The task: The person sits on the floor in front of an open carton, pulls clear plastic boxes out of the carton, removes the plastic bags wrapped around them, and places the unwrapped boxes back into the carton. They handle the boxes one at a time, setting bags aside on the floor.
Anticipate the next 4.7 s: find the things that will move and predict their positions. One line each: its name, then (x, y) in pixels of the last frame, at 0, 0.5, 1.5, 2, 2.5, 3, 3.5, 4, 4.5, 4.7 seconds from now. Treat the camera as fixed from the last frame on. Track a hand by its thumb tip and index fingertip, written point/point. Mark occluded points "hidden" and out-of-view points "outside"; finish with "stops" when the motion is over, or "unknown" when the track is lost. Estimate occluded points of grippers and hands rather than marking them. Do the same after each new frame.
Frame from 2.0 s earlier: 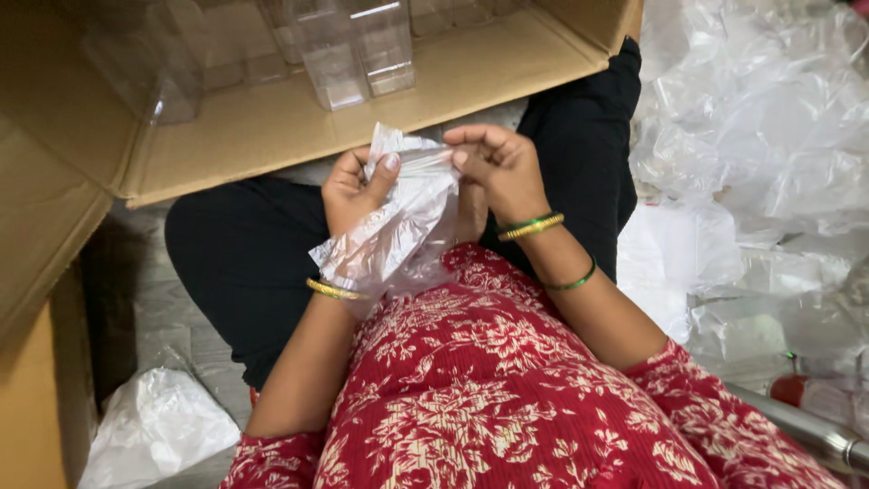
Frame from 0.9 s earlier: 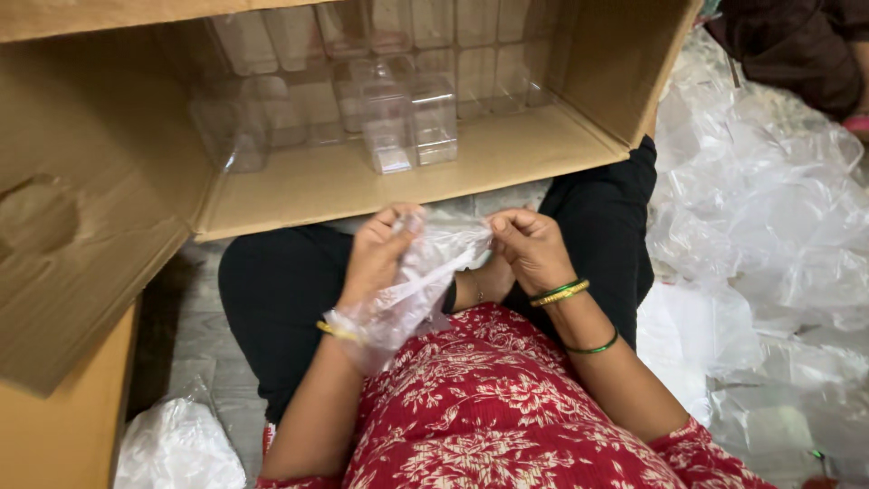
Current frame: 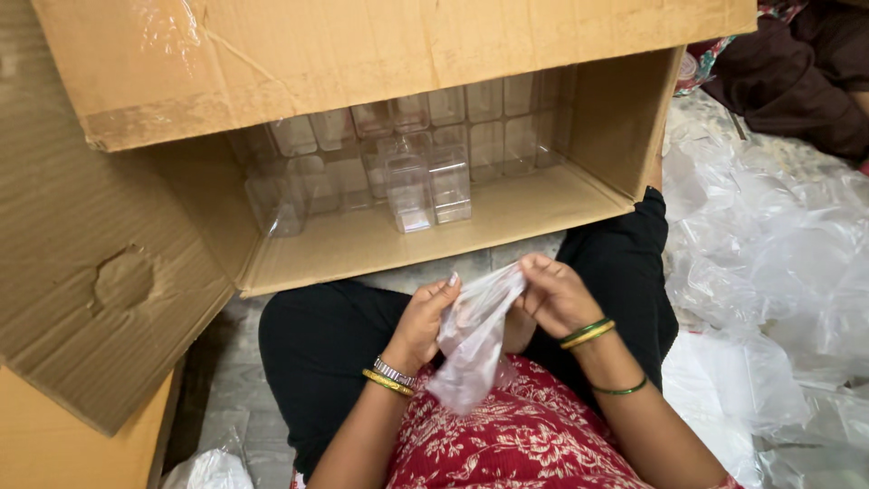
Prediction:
thin clear plastic bag: (475, 333) (449, 238) (466, 251) (510, 330) (749, 282) hidden hidden hidden hidden hidden
thin clear plastic bag: hidden hidden (449, 327) (419, 335) (438, 331) (469, 315) (475, 301) (473, 328) (465, 327) (443, 267)
clear plastic box: (449, 183) (449, 183) (458, 238) (509, 335) (743, 278) hidden hidden hidden hidden hidden
left hand: (453, 280)/(464, 298) (426, 220)/(423, 226) (438, 240)/(451, 235) (474, 272)/(477, 274) (481, 294)/(470, 268) (472, 277)/(470, 259) (470, 284)/(449, 246) (464, 278)/(459, 272) (422, 257)/(435, 268) (406, 244)/(397, 257)
right hand: (522, 265)/(512, 270) (486, 203)/(493, 191) (500, 234)/(506, 198) (536, 275)/(520, 268) (818, 315)/(826, 303) (654, 275)/(686, 259) (496, 281)/(496, 259) (506, 266)/(505, 267) (502, 244)/(490, 260) (496, 211)/(487, 219)

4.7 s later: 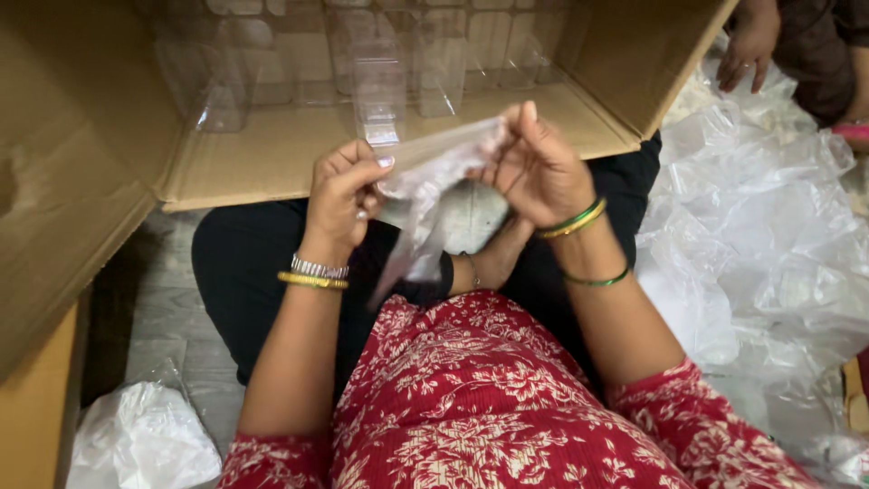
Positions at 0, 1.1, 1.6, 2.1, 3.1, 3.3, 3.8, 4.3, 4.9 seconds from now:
thin clear plastic bag: (428, 190) (476, 227) (513, 290) (739, 326) hidden hidden hidden hidden hidden
clear plastic box: (379, 98) (475, 213) (515, 290) (741, 327) hidden hidden hidden hidden hidden
pile of bagged clear boxes: (760, 238) (760, 238) (760, 238) (760, 238) (854, 325) (837, 329) (801, 323) (805, 264) (858, 259)
left hand: (383, 157)/(371, 172) (439, 158)/(448, 163) (475, 223)/(473, 216) (454, 256)/(451, 243) stops
right hand: (502, 129)/(489, 138) (506, 167)/(477, 148) (571, 230)/(556, 226) (757, 341)/(762, 343) (709, 247)/(761, 241) (736, 350)/(785, 348) (742, 343)/(816, 382) (734, 258)/(809, 273) (642, 264)/(694, 248)

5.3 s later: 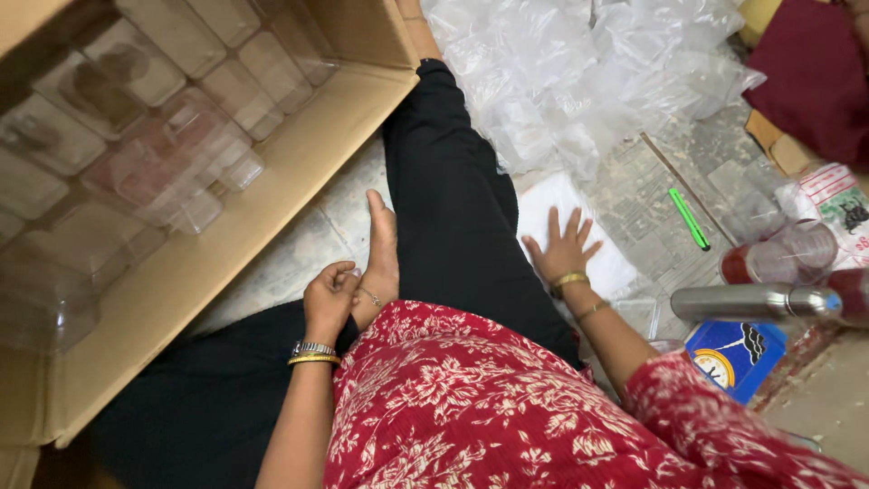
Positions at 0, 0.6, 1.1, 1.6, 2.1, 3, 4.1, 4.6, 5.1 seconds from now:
clear packet of white bags: (577, 242) (565, 245) (438, 179) (356, 245) (364, 232) (380, 241) (375, 243) (374, 241) (380, 233)
left hand: (358, 273)/(355, 268) (355, 269)/(354, 262) (361, 185)/(384, 179) (298, 237)/(330, 202) (299, 251)/(349, 210) (357, 252)/(357, 231) (375, 256)/(371, 256) (369, 256)/(365, 253) (382, 260)/(376, 257)
right hand: (522, 238)/(555, 205) (559, 209)/(569, 226) (494, 180)/(479, 111) (408, 237)/(384, 187) (357, 274)/(355, 229) (385, 236)/(388, 231) (388, 249)/(389, 241) (403, 248)/(397, 221) (417, 238)/(399, 226)

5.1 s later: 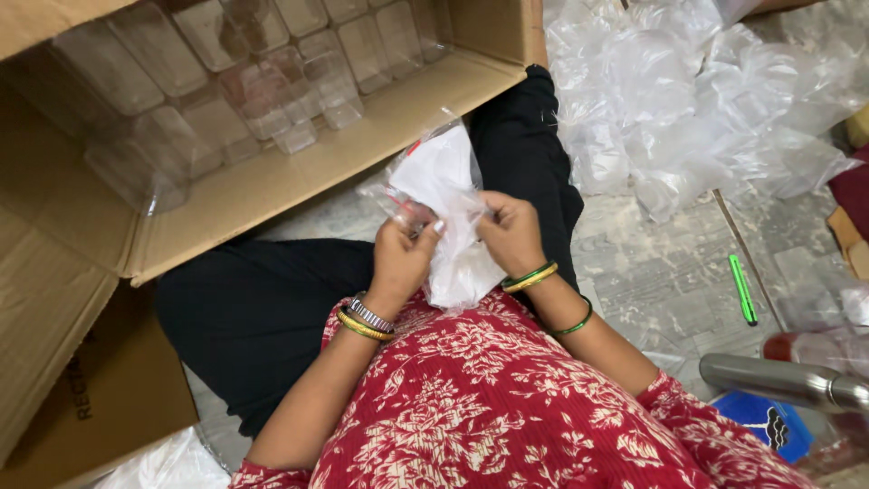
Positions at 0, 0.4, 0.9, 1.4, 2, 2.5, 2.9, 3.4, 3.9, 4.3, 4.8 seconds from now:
clear packet of white bags: (444, 204) (455, 204) (478, 197) (696, 212) (689, 237) (612, 231) stops
bunch of white plastic bags: hidden hidden hidden (717, 176) (698, 189) (600, 160) (389, 167) (366, 144) (399, 214) (395, 198) (380, 212)
left hand: (438, 228)/(433, 224) (451, 231)/(444, 226) (444, 218)/(379, 167) (472, 233)/(427, 176) (475, 242)/(457, 197) (487, 219)/(444, 162) (386, 171)/(349, 108) (354, 134)/(348, 119) (356, 162)/(350, 136) (373, 187)/(360, 174) (380, 211)/(391, 202)
right hand: (475, 219)/(462, 203) (466, 228)/(461, 212) (514, 220)/(505, 201) (716, 230)/(715, 203) (749, 226)/(738, 206) (616, 138)/(615, 126) (381, 151)/(368, 113) (380, 138)/(372, 110) (412, 164)/(424, 162) (411, 172)/(422, 137) (394, 184)/(400, 192)

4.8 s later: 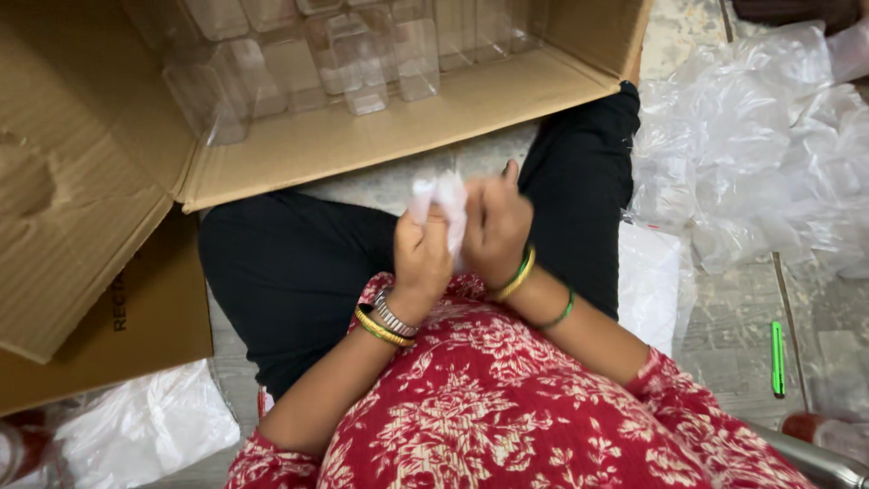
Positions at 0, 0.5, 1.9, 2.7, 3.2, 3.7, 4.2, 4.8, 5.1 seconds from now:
clear plastic box: (361, 75) (361, 75) (361, 75) (361, 75) (361, 75) (361, 75) (356, 79) (427, 177) (461, 241)
bunch of white plastic bags: (441, 211) (427, 223) (430, 211) (412, 229) (403, 227) (348, 165) (357, 170) (428, 234) (416, 182)
thin clear plastic bag: hidden hidden hidden (446, 216) (430, 203) (372, 104) (359, 94) (423, 189) (461, 246)
left hand: (440, 209)/(450, 202) (428, 222)/(436, 208) (437, 205)/(432, 177) (423, 201)/(417, 189) (401, 186)/(408, 174) (335, 94)/(351, 91) (336, 77)/(328, 87) (394, 128)/(398, 128) (437, 175)/(432, 186)
right hand: (464, 189)/(468, 198) (400, 262)/(433, 261) (451, 209)/(444, 185) (466, 195)/(467, 189) (456, 142)/(447, 160) (412, 61)/(420, 43) (387, 59)/(371, 37) (460, 123)/(440, 105) (503, 166)/(488, 164)

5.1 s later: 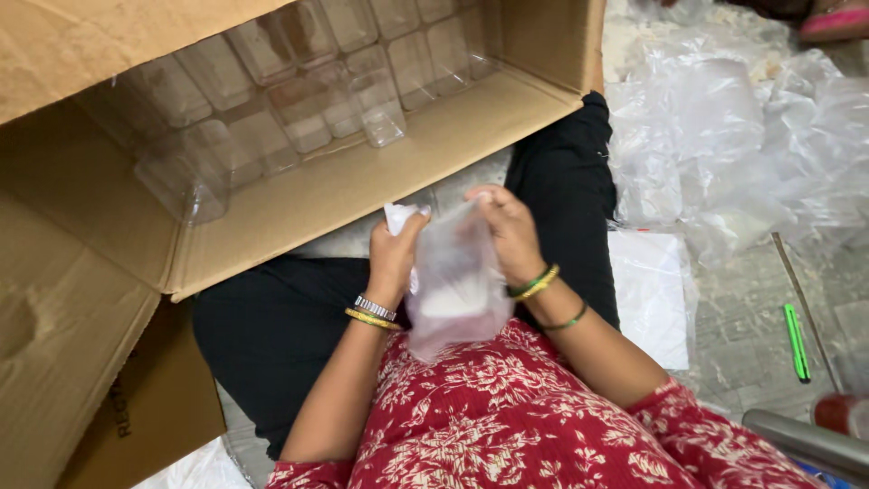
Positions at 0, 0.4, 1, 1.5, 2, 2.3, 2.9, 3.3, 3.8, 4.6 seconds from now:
clear plastic box: (455, 278) (641, 161) hidden hidden hidden hidden hidden hidden hidden hidden
clear plastic box: (376, 102) (376, 102) (376, 102) (376, 102) (376, 102) (376, 102) (395, 117) (434, 166) (498, 234) (701, 150)
bunch of white plastic bags: (402, 224) (413, 285) (412, 257) (410, 259) (420, 244) (405, 189) (402, 191) (436, 230) (452, 274) (435, 281)
thin clear plastic bag: (456, 283) (648, 165) hidden hidden hidden hidden hidden hidden hidden hidden
thin clear plastic bag: hidden hidden hidden (434, 257) (460, 223) (427, 117) (405, 121) (439, 163) (507, 235) (701, 150)
left hand: (422, 215)/(419, 225) (381, 223)/(386, 220) (412, 217)/(404, 216) (396, 218)/(391, 208) (384, 168)/(397, 174) (389, 119)/(393, 129) (362, 103)/(370, 119) (378, 145)/(388, 148) (448, 191)/(455, 201) (407, 232)/(411, 232)
right hand: (484, 199)/(469, 199) (718, 180)/(708, 175) (433, 233)/(432, 219) (413, 201)/(413, 190) (425, 152)/(429, 156) (438, 67)/(437, 68) (430, 92)/(426, 90) (432, 147)/(426, 122) (480, 207)/(471, 198) (706, 137)/(746, 119)

